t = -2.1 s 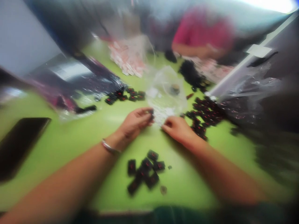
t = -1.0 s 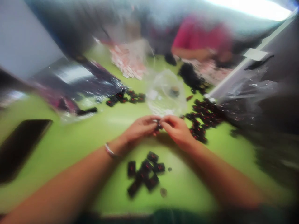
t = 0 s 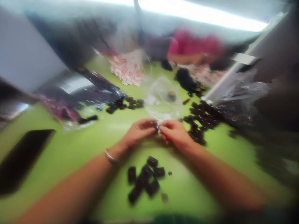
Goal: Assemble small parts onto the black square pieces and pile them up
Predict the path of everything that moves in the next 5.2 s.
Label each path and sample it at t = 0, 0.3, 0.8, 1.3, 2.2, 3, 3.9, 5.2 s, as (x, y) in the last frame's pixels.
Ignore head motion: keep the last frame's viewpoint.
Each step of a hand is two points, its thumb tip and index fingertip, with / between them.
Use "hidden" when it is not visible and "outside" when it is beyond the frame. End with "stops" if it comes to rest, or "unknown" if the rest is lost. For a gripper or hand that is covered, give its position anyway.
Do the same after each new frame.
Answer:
black square piece: (157, 127) (158, 129) (158, 129) (158, 130) (158, 130) (158, 130) (158, 129) (152, 152)
left hand: (157, 130)/(157, 122) (158, 133)/(158, 125) (157, 131)/(157, 124) (158, 134)/(158, 127) (158, 134)/(158, 126) (158, 135)/(158, 127) (158, 133)/(158, 125) (98, 84)/(82, 88)
right hand: (159, 128)/(161, 131) (160, 130)/(162, 133) (158, 128)/(161, 131) (159, 131)/(162, 133) (159, 132)/(161, 132) (160, 132)/(162, 133) (159, 129)/(161, 131) (153, 146)/(155, 149)

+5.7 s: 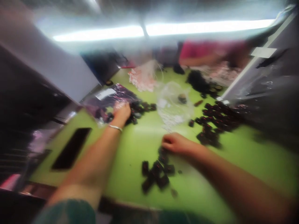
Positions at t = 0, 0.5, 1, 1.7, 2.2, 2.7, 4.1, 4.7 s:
black square piece: hidden (137, 121) (148, 123) (162, 129) (164, 131) (164, 131) (159, 125) (160, 125)
handful of black square pieces: (125, 109) (128, 115) stops
left hand: (129, 102)/(127, 103) (139, 124)/(138, 121) (147, 120)/(146, 120) (163, 129)/(166, 124) (165, 131)/(168, 126) (165, 130)/(168, 127) (161, 124)/(161, 120) (161, 126)/(162, 121)
right hand: (164, 145)/(165, 148) (181, 122)/(181, 126) (174, 128)/(175, 130) (171, 127)/(170, 129) (168, 129)/(168, 131) (167, 130)/(167, 132) (174, 130)/(175, 133) (172, 130)/(172, 134)

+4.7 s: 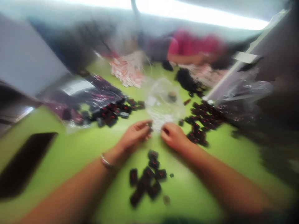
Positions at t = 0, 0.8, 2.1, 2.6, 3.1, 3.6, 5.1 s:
black square piece: (150, 126) (156, 132) stops
left hand: (151, 128)/(152, 122) (155, 134)/(156, 126) (157, 135)/(155, 128) (156, 133)/(155, 127) (157, 138)/(156, 133) (155, 135)/(155, 129) (156, 136)/(156, 130)

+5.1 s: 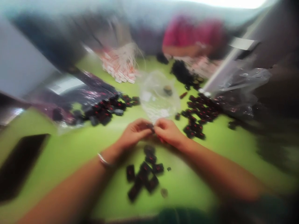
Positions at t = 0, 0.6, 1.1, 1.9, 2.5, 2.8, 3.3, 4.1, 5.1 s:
black square piece: (152, 128) (152, 128) (152, 128) (149, 149) stops
black square piece: hidden hidden hidden (123, 109) (137, 120) (143, 125) (139, 118) (149, 127) (149, 128)
left hand: (152, 132)/(152, 126) (151, 130)/(151, 124) (151, 132)/(152, 125) (125, 116)/(128, 114) (138, 116)/(140, 114) (143, 118)/(144, 118) (141, 119)/(140, 112) (150, 128)/(152, 121) (151, 129)/(152, 121)
right hand: (155, 129)/(157, 131) (154, 127)/(157, 130) (155, 127)/(158, 130) (150, 145)/(159, 149) (159, 126)/(158, 127) (157, 126)/(158, 127) (146, 137)/(148, 137) (153, 125)/(153, 127) (153, 126)/(153, 129)

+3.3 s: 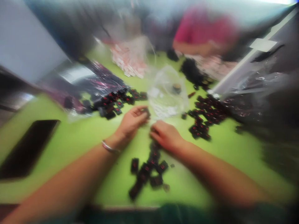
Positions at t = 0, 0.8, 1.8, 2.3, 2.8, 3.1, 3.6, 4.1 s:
black square piece: (147, 113) (157, 122) (157, 123) (158, 124) (148, 112) (143, 107) (155, 118) (159, 122)
left hand: (149, 114)/(148, 107) (158, 124)/(159, 117) (159, 125)/(160, 117) (158, 126)/(159, 119) (148, 112)/(147, 106) (144, 108)/(142, 102) (155, 117)/(154, 111) (161, 125)/(162, 118)
right hand: (152, 133)/(153, 133) (161, 121)/(160, 123) (160, 122)/(160, 125) (158, 123)/(163, 124) (161, 126)/(162, 127) (166, 125)/(164, 126) (166, 116)/(166, 119) (163, 118)/(162, 123)

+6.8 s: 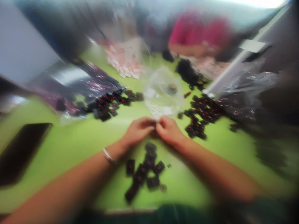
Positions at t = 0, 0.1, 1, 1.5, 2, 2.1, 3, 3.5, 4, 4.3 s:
black square piece: (155, 125) (155, 124) (155, 124) (155, 125) (155, 124) (155, 124) (154, 123) (157, 126) (155, 145) (155, 145)
black square piece: hidden hidden hidden hidden hidden hidden hidden hidden (123, 110) (137, 119)
left hand: (156, 128)/(157, 121) (155, 127)/(156, 120) (154, 127)/(155, 119) (156, 129)/(157, 122) (154, 126)/(155, 119) (155, 127)/(155, 120) (154, 125)/(155, 118) (143, 116)/(142, 113) (125, 114)/(123, 113) (136, 118)/(140, 118)
right hand: (157, 125)/(160, 127) (156, 124)/(158, 126) (156, 123)/(158, 126) (158, 126)/(160, 127) (156, 123)/(159, 124) (157, 125)/(159, 125) (156, 120)/(158, 124) (154, 125)/(159, 129) (163, 123)/(167, 128) (166, 122)/(164, 124)

